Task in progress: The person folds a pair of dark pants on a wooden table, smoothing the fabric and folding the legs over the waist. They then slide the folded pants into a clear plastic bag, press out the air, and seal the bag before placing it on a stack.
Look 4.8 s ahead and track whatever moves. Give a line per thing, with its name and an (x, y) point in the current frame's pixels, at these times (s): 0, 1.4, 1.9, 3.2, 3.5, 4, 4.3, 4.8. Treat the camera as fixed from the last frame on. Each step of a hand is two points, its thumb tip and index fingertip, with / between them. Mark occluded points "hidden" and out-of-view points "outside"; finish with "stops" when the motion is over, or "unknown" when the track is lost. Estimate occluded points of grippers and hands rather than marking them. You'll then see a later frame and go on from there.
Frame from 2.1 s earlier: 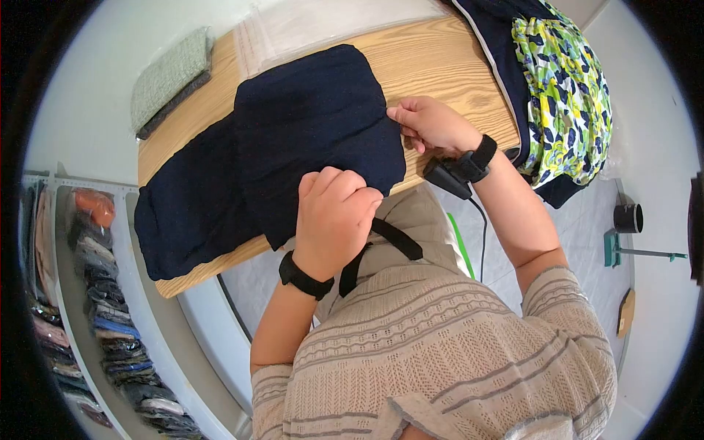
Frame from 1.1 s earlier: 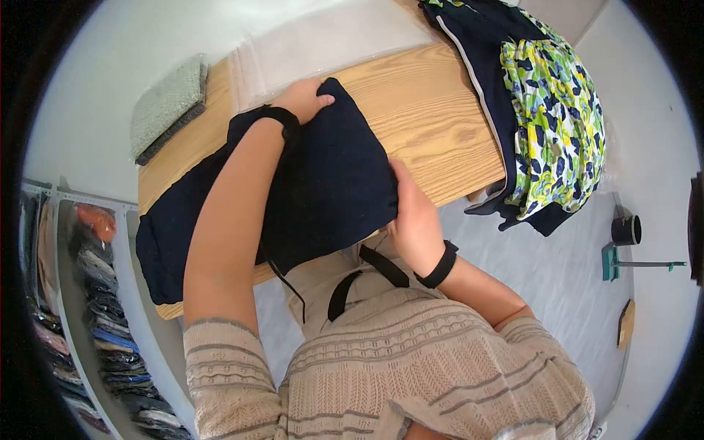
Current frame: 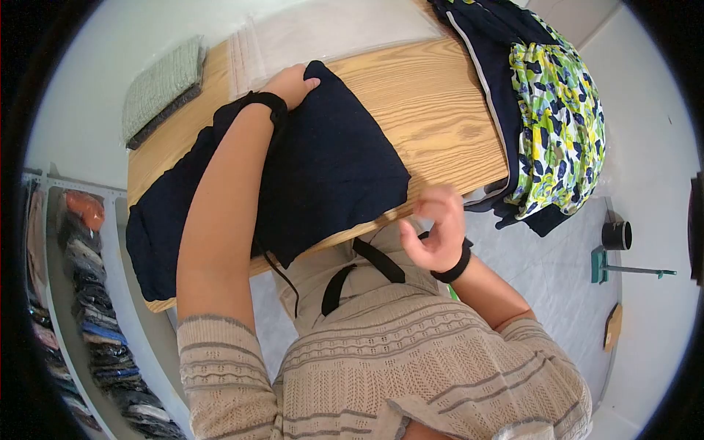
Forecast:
dark navy pants: (288, 181) (207, 212) (238, 178) (253, 185) (253, 185) (253, 185) (243, 176) (300, 170)
left hand: (318, 81)/(301, 76) (225, 276)/(212, 247) (251, 196)/(245, 174) (165, 282)/(137, 283) (141, 284)/(141, 280) (228, 233)/(224, 218) (238, 227)/(234, 210) (233, 257)/(225, 227)
right hand: (402, 223)/(414, 209) (330, 235)/(301, 186) (337, 102)/(342, 107) (315, 177)/(300, 156) (319, 173)/(305, 157) (252, 194)/(235, 172) (230, 206)/(248, 179) (460, 87)/(445, 76)

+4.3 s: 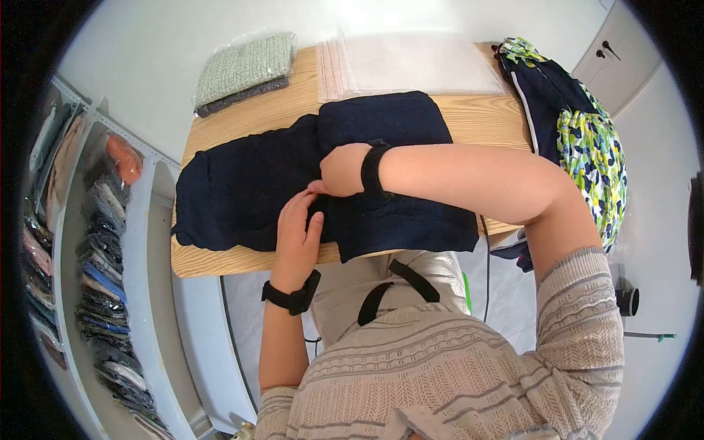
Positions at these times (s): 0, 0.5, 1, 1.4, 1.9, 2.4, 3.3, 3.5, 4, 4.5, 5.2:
dark navy pants: (313, 174) (375, 181) (408, 169) (403, 171) (383, 169) (378, 172) (368, 170) (364, 168) (358, 166) (361, 165) (374, 167)
left hand: (316, 213)/(315, 197) (299, 241)/(300, 210) (329, 231)/(344, 212) (371, 232)/(388, 216) (368, 233)/(391, 214) (371, 234)/(399, 211) (371, 235)/(397, 212) (371, 237)/(397, 212) (370, 234)/(394, 214) (373, 232)/(396, 212) (370, 231)/(401, 209)
right hand: (313, 193)/(331, 175) (523, 141)/(514, 130) (517, 204)/(516, 178) (445, 180)/(468, 165) (519, 149)/(505, 136) (464, 150)/(448, 128) (419, 134)/(414, 121) (420, 119)/(418, 115) (408, 101)/(405, 100) (429, 214)/(420, 173) (521, 201)/(538, 182)

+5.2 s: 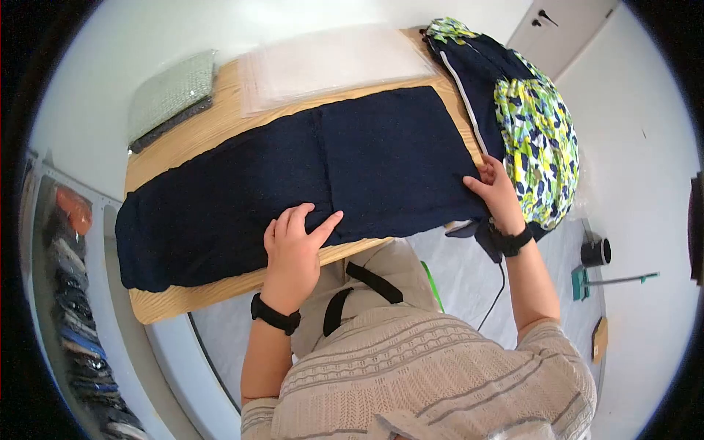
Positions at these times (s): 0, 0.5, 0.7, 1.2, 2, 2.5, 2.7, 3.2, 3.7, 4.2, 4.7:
dark navy pants: (306, 174) (294, 183) (260, 193) (213, 196) (233, 201) (233, 201) (233, 201) (231, 200) (232, 199) (266, 183) (254, 194)
left hand: (309, 243)/(336, 214) (307, 244)/(337, 218) (308, 248)/(334, 218) (315, 255)/(317, 252) (258, 275)/(252, 245) (194, 298)/(188, 269) (131, 309)/(129, 299) (115, 249)/(129, 240) (87, 231)/(103, 210) (229, 261)/(217, 213) (206, 287)/(207, 261)
right hand: (465, 180)/(481, 158) (470, 129)/(442, 113) (407, 137)/(370, 94) (212, 268)/(197, 250) (334, 234)/(321, 190) (351, 232)/(320, 207) (315, 254)/(277, 227) (302, 273)/(268, 248) (302, 271)/(271, 246) (309, 274)/(279, 247) (363, 172)/(351, 157)

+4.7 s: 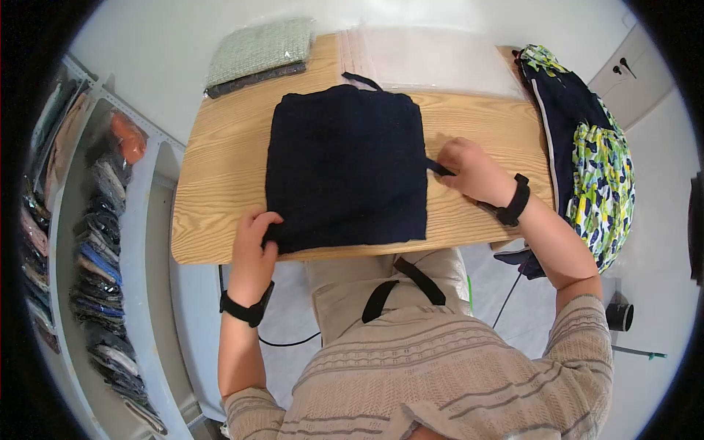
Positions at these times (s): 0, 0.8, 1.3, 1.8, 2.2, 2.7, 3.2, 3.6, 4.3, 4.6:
dark navy pants: (348, 167) (332, 183) (321, 184) (336, 188) (418, 180) (423, 175) (421, 178) (425, 172) (509, 174) (492, 180)
left hand: (266, 245)/(276, 220) (249, 252)/(257, 228) (248, 254)/(235, 224) (267, 258)/(272, 231) (296, 161)/(307, 153) (327, 134)/(331, 123) (324, 130)/(320, 123) (315, 195)/(364, 162) (462, 229)/(491, 209) (391, 87)/(392, 78)
right hand: (449, 176)/(442, 158) (373, 99)/(371, 104) (430, 156)/(415, 162) (382, 144)/(381, 134) (491, 202)/(488, 187) (470, 101)/(472, 112) (461, 107)/(466, 119) (517, 233)/(516, 235) (546, 212)/(530, 198) (531, 217)/(528, 199)

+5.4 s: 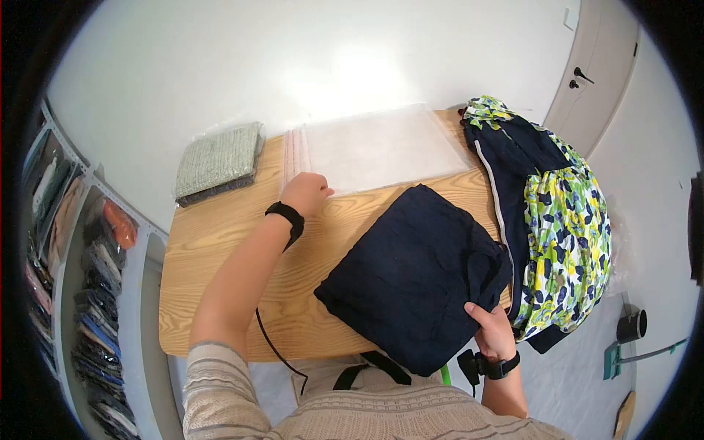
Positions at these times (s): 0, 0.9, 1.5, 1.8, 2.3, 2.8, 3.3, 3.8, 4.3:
dark navy pants: (418, 277) (425, 281) (447, 297) (456, 302) (459, 316) (486, 317) (467, 304) (476, 296) (472, 288)
clear plastic bag: (383, 150) (336, 256) (306, 272) (302, 266) (322, 281) stops
left hand: (328, 192)/(320, 193) (289, 308)/(288, 277) (268, 341)/(260, 312) (283, 336)/(272, 306) (407, 359)/(444, 347) (427, 331)/(456, 311) (433, 314)/(439, 289) (435, 304)/(432, 279) (435, 264)/(414, 269)
right hand: (468, 306)/(468, 283) (469, 305)/(467, 283) (505, 314)/(501, 302) (518, 320)/(509, 312) (512, 334)/(503, 325) (544, 340)/(531, 323) (492, 351)/(499, 315) (524, 294)/(533, 290) (502, 299)/(504, 233)

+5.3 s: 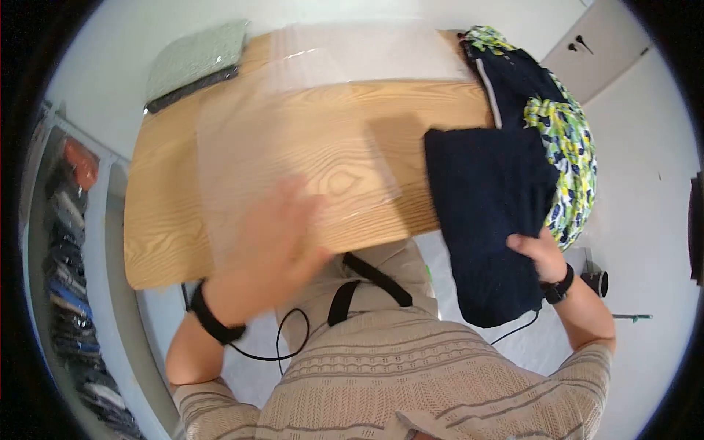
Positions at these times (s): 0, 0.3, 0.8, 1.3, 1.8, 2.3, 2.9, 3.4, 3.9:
dark navy pants: (489, 214) (519, 186) (510, 196) (492, 199) (396, 225) (388, 232) (413, 227) (402, 226) (357, 169)
clear plastic bag: (288, 154) (291, 161) (308, 152) (311, 151) (324, 126) (312, 120) (312, 123) (321, 121) (310, 107)
left hand: (321, 255)/(317, 197) (274, 269)/(271, 225) (317, 279)/(318, 237) (307, 253)/(301, 211) (283, 216)/(297, 157) (295, 224)/(322, 157) (294, 240)/(335, 176) (358, 252)/(400, 203) (388, 308)/(436, 273)
right hand: (510, 241)/(501, 203) (514, 233)/(528, 201) (514, 231)/(517, 204) (488, 245)/(499, 212) (436, 280)/(436, 237) (437, 273)/(428, 236) (435, 252)/(421, 219) (405, 243)/(398, 208) (383, 210)/(389, 172)

